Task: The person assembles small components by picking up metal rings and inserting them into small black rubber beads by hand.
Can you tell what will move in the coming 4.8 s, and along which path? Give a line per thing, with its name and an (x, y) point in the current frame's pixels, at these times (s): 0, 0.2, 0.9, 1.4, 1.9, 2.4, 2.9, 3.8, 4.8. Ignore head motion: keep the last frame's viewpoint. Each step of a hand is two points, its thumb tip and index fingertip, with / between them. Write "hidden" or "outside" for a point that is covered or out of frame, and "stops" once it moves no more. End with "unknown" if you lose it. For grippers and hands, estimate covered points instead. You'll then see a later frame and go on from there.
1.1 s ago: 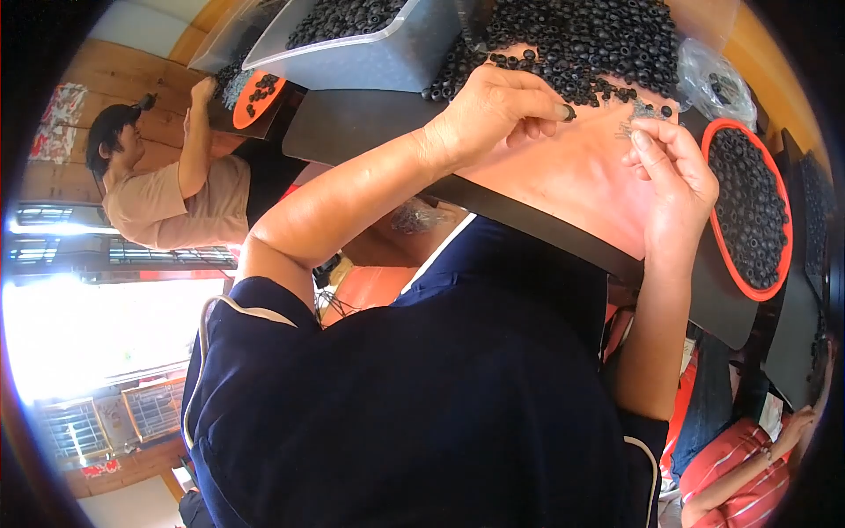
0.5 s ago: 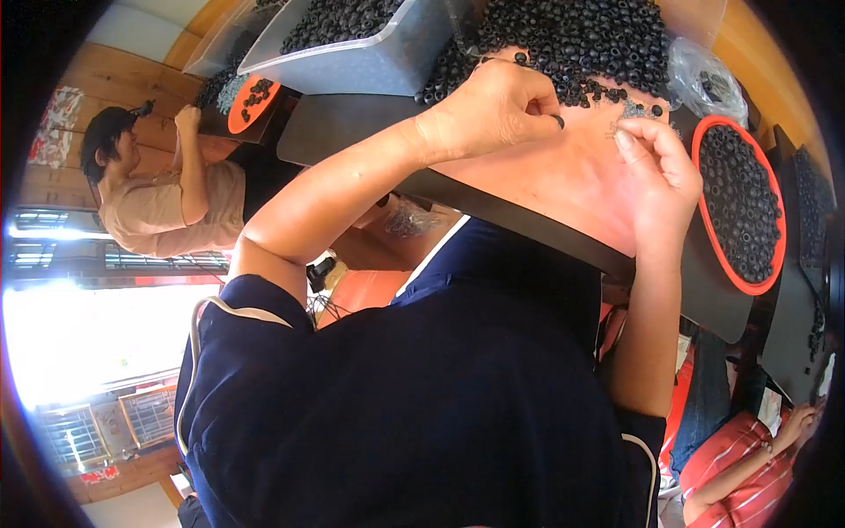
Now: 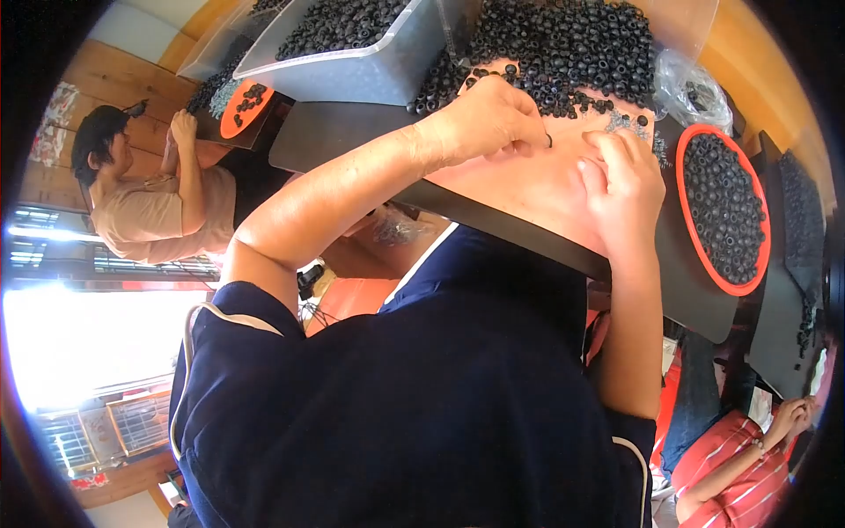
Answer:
small black rubber bead: (548, 140) (560, 159) (572, 155) (581, 151) (578, 150) (584, 148) (592, 145) (569, 141) (566, 140)
left hand: (543, 141)/(537, 147) (556, 155)/(551, 161) (577, 140)/(585, 155) (571, 147)/(579, 152) (566, 145)/(575, 152) (565, 141)/(572, 150) (564, 137)/(574, 143) (557, 141)/(566, 149) (552, 139)/(559, 148)
right hand: (584, 160)/(593, 146) (560, 169)/(574, 149) (581, 153)/(596, 144) (575, 162)/(588, 141) (576, 161)/(583, 144) (589, 154)/(600, 145) (590, 152)/(598, 136) (571, 146)/(573, 126) (566, 143)/(569, 125)

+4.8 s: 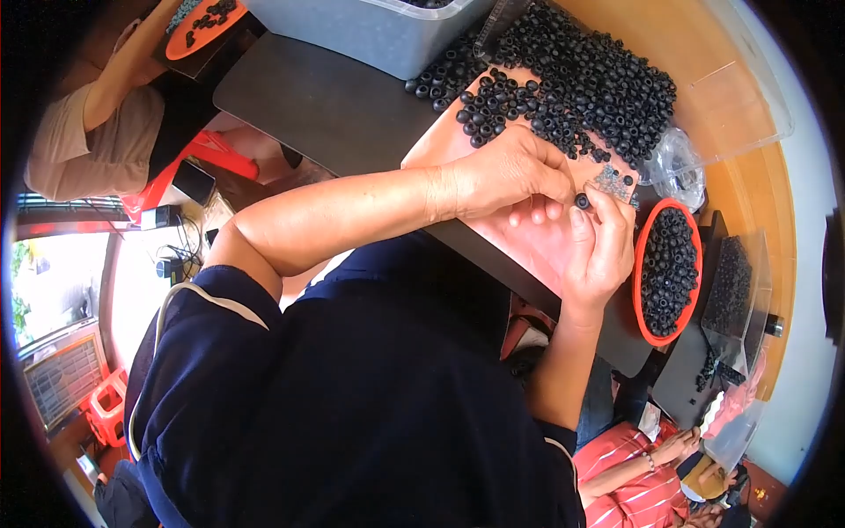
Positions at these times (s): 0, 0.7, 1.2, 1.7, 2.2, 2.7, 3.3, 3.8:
left hand: (570, 195)/(570, 203) (572, 200)/(567, 210) (567, 201)/(568, 217) (567, 206)/(567, 218) (568, 206)/(581, 218) (577, 191)/(575, 209) (569, 204)/(567, 211) (558, 185)/(563, 180)
right hand: (579, 203)/(591, 189) (584, 211)/(599, 195) (574, 210)/(587, 195) (572, 213)/(587, 196) (571, 215)/(588, 197) (576, 213)/(593, 197) (571, 210)/(588, 196) (586, 209)/(607, 199)

